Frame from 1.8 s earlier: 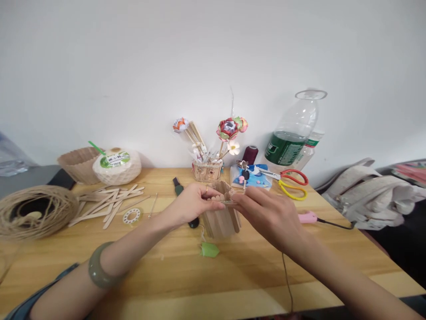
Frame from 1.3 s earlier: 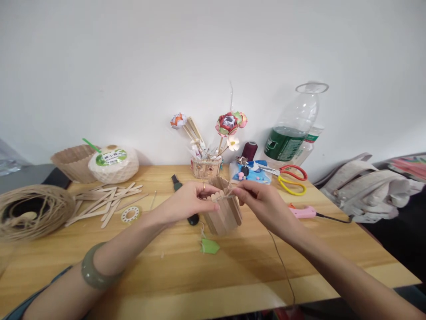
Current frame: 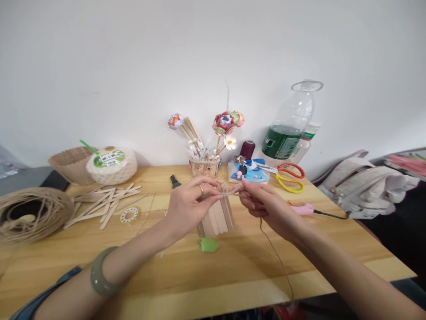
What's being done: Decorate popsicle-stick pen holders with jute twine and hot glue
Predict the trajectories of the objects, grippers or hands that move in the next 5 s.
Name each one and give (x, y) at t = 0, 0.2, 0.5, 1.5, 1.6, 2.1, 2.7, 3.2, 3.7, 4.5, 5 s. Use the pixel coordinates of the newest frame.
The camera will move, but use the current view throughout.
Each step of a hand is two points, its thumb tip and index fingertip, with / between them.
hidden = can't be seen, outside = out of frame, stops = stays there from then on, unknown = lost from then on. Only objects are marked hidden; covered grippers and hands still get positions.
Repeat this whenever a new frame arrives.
popsicle-stick pen holder: (215, 212) (214, 211) (215, 213) (213, 218) (212, 218) (210, 219) (211, 221) (211, 221) (204, 227) (203, 231) (216, 204)
braided jute twine strand: (230, 191) (227, 193) (225, 194) (222, 195) (221, 195) (219, 198) (218, 202) (218, 202) (212, 212) (203, 228) (229, 208)
left hand: (219, 195)/(221, 199) (218, 193)/(221, 197) (219, 194)/(223, 199) (212, 210)/(217, 194) (212, 210)/(216, 196) (211, 215)/(211, 202) (204, 234)/(212, 206) (205, 217)/(211, 208) (201, 207)/(201, 220) (197, 223)/(201, 236) (220, 208)/(231, 210)
right hand: (240, 180)/(237, 197) (234, 201)/(232, 207) (241, 204)/(226, 204) (228, 190)/(223, 195) (228, 191)/(223, 194) (227, 196)/(223, 199) (227, 198)/(222, 201) (227, 196)/(221, 197) (222, 208)/(214, 209) (222, 234)/(209, 226) (245, 213)/(231, 209)

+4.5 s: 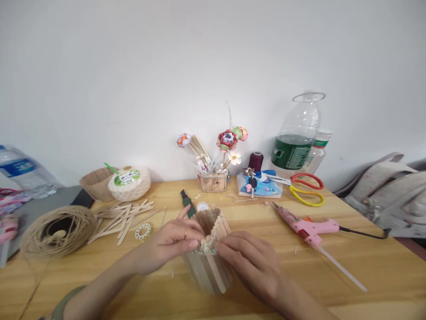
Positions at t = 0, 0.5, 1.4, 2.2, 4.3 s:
popsicle-stick pen holder: (210, 252) (223, 222) (222, 219) (223, 218) (251, 226)
braided jute twine strand: (210, 248) (236, 226) (235, 227) (235, 238) (271, 248)
left hand: (202, 243)/(208, 256) (227, 227)/(239, 228) (218, 234)/(226, 229) (222, 236)/(224, 232) (260, 249)/(254, 247)
right hand: (229, 256)/(216, 247) (254, 232)/(239, 227) (258, 227)/(249, 228) (266, 256)/(252, 252) unknown

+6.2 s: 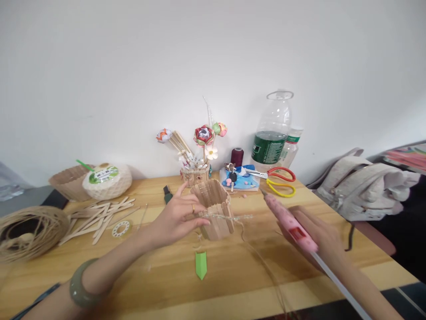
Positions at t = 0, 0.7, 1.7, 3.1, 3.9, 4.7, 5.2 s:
popsicle-stick pen holder: (213, 210) (211, 212) (211, 214) (214, 222) (209, 234) (204, 238) (205, 240)
braided jute twine strand: (226, 218) (219, 218) (221, 218) (220, 215) (208, 214) (207, 224) (209, 236)
pink hot glue gun: (292, 227) (279, 226) stops
left hand: (210, 220)/(205, 221) (210, 220)/(210, 222) (212, 217)/(214, 216) (207, 218)/(206, 222) (206, 233)/(210, 217) (201, 235)/(210, 235) (204, 242)/(213, 240)
right hand: (284, 223)/(285, 225) (234, 224)/(235, 220) (231, 218)/(232, 225) (228, 213)/(228, 206) (211, 213)/(202, 211) (215, 225)/(210, 223) (214, 231)/(203, 239)

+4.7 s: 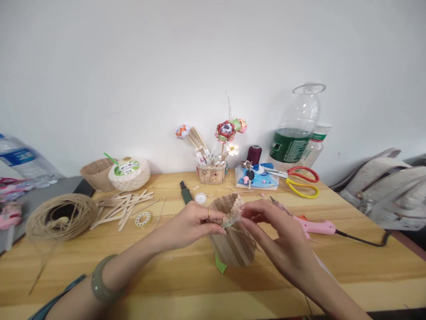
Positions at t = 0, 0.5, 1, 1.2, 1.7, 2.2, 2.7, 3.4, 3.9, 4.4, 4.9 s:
popsicle-stick pen holder: (231, 233) (232, 235) (227, 225) (229, 232) (226, 236) (227, 232) (232, 233) (244, 241) stops
braided jute twine strand: (233, 220) (235, 232) (236, 232) (239, 225) (235, 208) (240, 213) (245, 217) (252, 217) (252, 218) (251, 214) (251, 212)
left hand: (226, 231)/(235, 231) (231, 237)/(239, 236) (231, 233)/(238, 235) (230, 229)/(236, 233) (214, 196)/(236, 208) (226, 227)/(236, 205) (232, 221)/(225, 230) (237, 242)/(239, 219) (236, 228)/(237, 226) (228, 212)/(242, 217) (231, 212)/(226, 227)
right hand: (243, 221)/(239, 219) (241, 227)/(230, 234) (240, 232)/(231, 234) (239, 231)/(231, 229) (240, 206)/(241, 211) (249, 205)/(254, 211) (254, 210)/(259, 215) (262, 205)/(266, 209) (264, 208)/(268, 212) (264, 206)/(267, 210) (262, 204)/(264, 207)

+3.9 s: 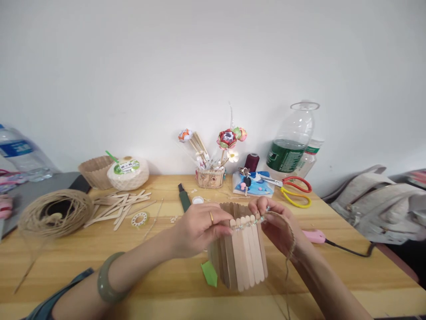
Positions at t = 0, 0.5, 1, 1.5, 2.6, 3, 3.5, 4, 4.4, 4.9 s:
popsicle-stick pen holder: (238, 249) (240, 248) (240, 246) (232, 211) (176, 187) (174, 189) (132, 207) (166, 204) (188, 203) (182, 221)
braided jute twine strand: (249, 223) (248, 219) (248, 217) (228, 182) (180, 158) (177, 159) (165, 180) (180, 177) (187, 180) (195, 198)
dark green utility knife: (184, 198) (184, 198) (184, 198) (184, 198) (184, 198) (184, 198) (184, 198) (185, 182) (208, 166) (200, 179)
left hand: (235, 231)/(234, 230) (228, 216)/(239, 221) (231, 216)/(224, 231) (222, 209)/(218, 207) (165, 168)/(159, 175) (164, 165)/(162, 175) (148, 167)/(137, 181) (165, 164)/(156, 188) (184, 198)/(185, 197) (189, 217)/(191, 212)
right hand: (260, 214)/(263, 218) (260, 212)/(263, 216) (258, 210)/(260, 213) (246, 181)/(244, 176) (200, 213)/(198, 208) (262, 196)/(265, 204) (199, 209)/(203, 205) (196, 196)/(197, 194) (229, 179)/(227, 176) (222, 202)/(220, 204)

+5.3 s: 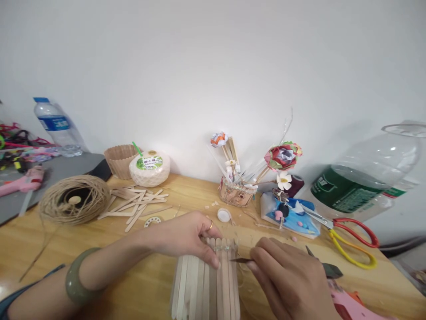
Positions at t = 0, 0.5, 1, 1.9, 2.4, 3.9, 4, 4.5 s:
popsicle-stick pen holder: (206, 283) (208, 283) (207, 292) (237, 247) (228, 275) (237, 278) stops
braided jute twine strand: (228, 248) (228, 248) (227, 258) (232, 217) (236, 237) (245, 242) stops
dark green utility knife: (290, 267) (291, 265) (291, 268) (293, 268) (295, 269) (312, 281) stops
left hand: (229, 279)/(219, 266) (232, 277)/(208, 259) (234, 285)/(215, 273) (229, 252)/(219, 234) (222, 234)/(209, 242) (231, 242)/(213, 252) stops
right hand: (255, 256)/(258, 276) (254, 251)/(254, 270) (249, 258)/(255, 279) (276, 244)/(262, 228) (250, 262)/(239, 232) (262, 265)/(257, 219) (260, 263)/(255, 217) (258, 263)/(255, 218)

